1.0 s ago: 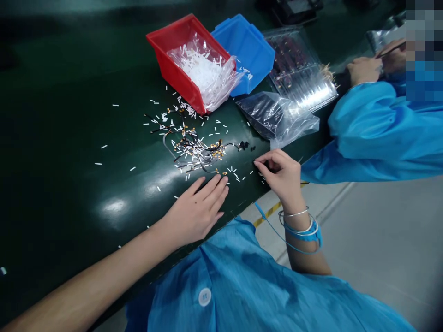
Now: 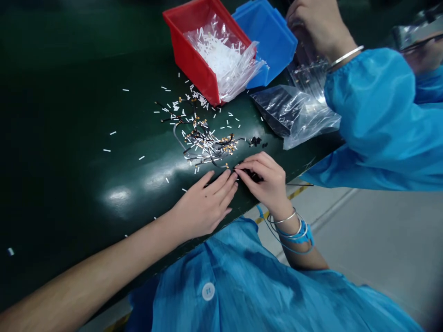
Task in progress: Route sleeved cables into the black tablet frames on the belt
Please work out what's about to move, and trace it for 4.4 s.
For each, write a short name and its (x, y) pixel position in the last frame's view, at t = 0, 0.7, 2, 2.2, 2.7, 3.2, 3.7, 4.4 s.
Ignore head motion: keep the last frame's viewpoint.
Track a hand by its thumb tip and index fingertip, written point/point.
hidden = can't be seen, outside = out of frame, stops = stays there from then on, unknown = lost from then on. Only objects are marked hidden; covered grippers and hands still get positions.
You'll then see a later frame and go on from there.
left hand: (233, 207)/(237, 185) (224, 190)/(228, 167) (228, 198)/(227, 176) stops
right hand: (239, 167)/(235, 171) (256, 167)/(247, 164) (235, 172)/(229, 173) (234, 173)/(230, 173) (233, 170)/(229, 173) (234, 165)/(230, 168) (234, 173)/(228, 170) (240, 167)/(233, 166)

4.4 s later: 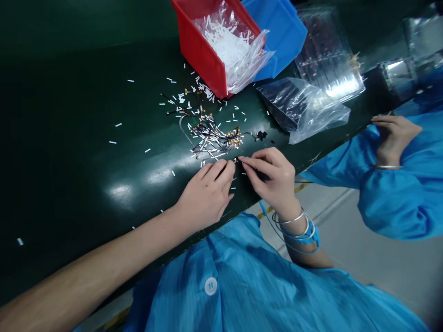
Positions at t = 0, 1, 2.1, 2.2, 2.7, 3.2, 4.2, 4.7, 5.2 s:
left hand: (233, 191)/(232, 168) (233, 191)/(235, 167) (246, 188)/(253, 164) (248, 189)/(254, 165) (247, 179)/(255, 167) (251, 163)/(240, 178) (245, 192)/(248, 165) stops
right hand: (247, 160)/(239, 159) (241, 172)/(230, 162) (276, 150)/(270, 150) (282, 145)/(276, 145) (269, 148)/(268, 151) (245, 174)/(244, 173) (253, 150)/(246, 151) (260, 150)/(244, 147) (258, 154)/(242, 149)

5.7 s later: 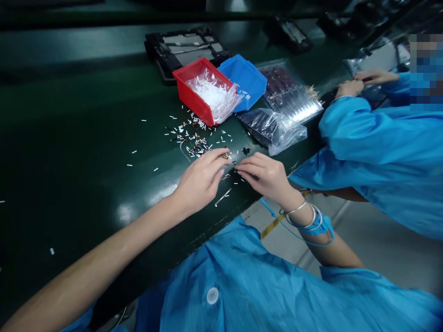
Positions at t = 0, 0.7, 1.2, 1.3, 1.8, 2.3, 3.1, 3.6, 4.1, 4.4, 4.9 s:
black tablet frame with silver panels: (187, 51) (187, 51) (187, 51) (187, 51) (187, 51) (187, 51) (187, 51) (168, 47) (152, 44) (68, 56) (118, 212)
thin black sleeved cable: (233, 164) (219, 157) (211, 139) (208, 137) (190, 110) (165, 108) (191, 102) (209, 111) (220, 105) (226, 92) (161, 143)
left hand: (221, 170)/(231, 166) (227, 161)/(223, 172) (212, 129)/(216, 151) (212, 133)/(212, 149) (193, 129)/(194, 124) (176, 120)/(171, 98) (155, 97)/(147, 86) unknown
right hand: (238, 169)/(235, 169) (226, 156)/(223, 159) (222, 136)/(220, 141) (218, 134)/(217, 139) (202, 106)/(194, 111) (169, 115)/(167, 122) (197, 109)/(187, 113) (212, 115)/(203, 123) (221, 111)/(211, 120) (228, 100)/(215, 106) (168, 150)/(165, 139)

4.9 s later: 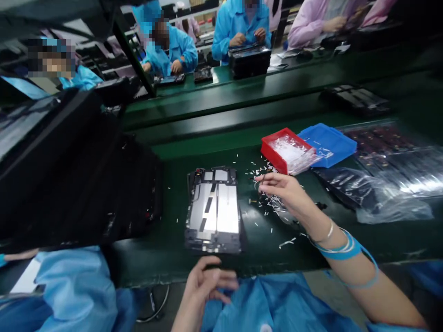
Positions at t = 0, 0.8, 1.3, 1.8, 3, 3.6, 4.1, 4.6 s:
black tablet frame with silver panels: (215, 210) (215, 210) (215, 210) (215, 210) (215, 210) (215, 210) (213, 201) hidden
thin black sleeved cable: (255, 183) (205, 203) (201, 211) (202, 210) (202, 202) (204, 210) (196, 187) hidden
left hand: (222, 271)/(221, 274) (193, 237)/(194, 221) (199, 235)/(203, 219) (198, 234)/(203, 220) (197, 230)/(211, 219) (196, 218)/(205, 203) (197, 225)/(193, 207) unknown
right hand: (257, 187)/(255, 180) (206, 204)/(210, 196) (203, 205)/(204, 200) (203, 201)/(205, 202) (204, 197)/(205, 197) (231, 192)/(231, 188) (248, 204)/(243, 202) (297, 238)/(301, 243)

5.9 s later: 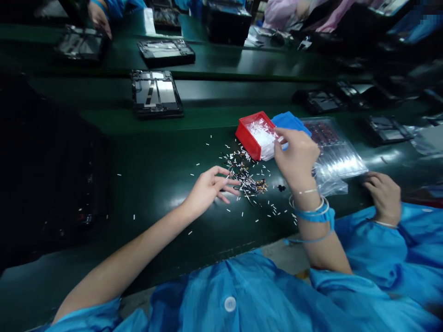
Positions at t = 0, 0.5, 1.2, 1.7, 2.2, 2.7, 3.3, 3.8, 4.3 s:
black tablet frame with silver panels: hidden hidden hidden hidden (148, 198) (192, 213) (186, 215) stops
thin black sleeved cable: hidden (227, 178) (236, 182) (243, 180) (277, 185) (196, 205) (164, 215) (166, 215) (167, 212)
right hand: (273, 144)/(266, 142) (231, 177)/(227, 179) (239, 180)/(230, 181) (248, 180)/(242, 182) (276, 176)/(280, 176) (194, 204)/(195, 191) (164, 208)/(165, 202) (166, 205)/(168, 205) (169, 201)/(170, 202)

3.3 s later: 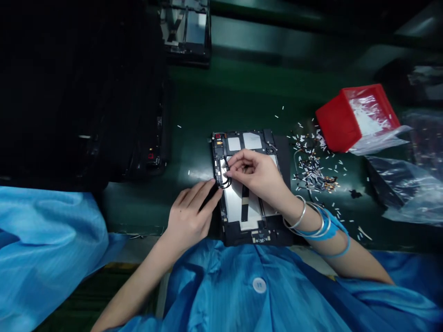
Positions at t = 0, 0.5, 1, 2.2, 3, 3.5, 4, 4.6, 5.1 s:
black tablet frame with silver panels: (249, 189) (249, 189) (249, 189) (249, 189) (258, 186) (265, 64) (265, 34) (302, 28) (302, 28)
thin black sleeved cable: (226, 180) (227, 181) (228, 178) (229, 168) (229, 173) hidden hidden hidden hidden
thin black sleeved cable: hidden hidden hidden hidden hidden (333, 201) (329, 196) (336, 188) (333, 170)
left hand: (208, 204)/(223, 191) (206, 203)/(221, 189) (206, 202)/(221, 191) (229, 203)/(232, 186) (227, 218)/(223, 191) (231, 72)/(225, 55) (239, 48)/(244, 40) (332, 188)/(326, 199) (313, 174)/(338, 178)
right hand: (227, 173)/(228, 167) (228, 170)/(231, 171) (232, 167)/(233, 169) (240, 156)/(238, 148) (276, 197)/(281, 179) (351, 204)/(342, 203) (338, 198)/(330, 201) (348, 190)/(334, 193) (350, 170)/(336, 171)

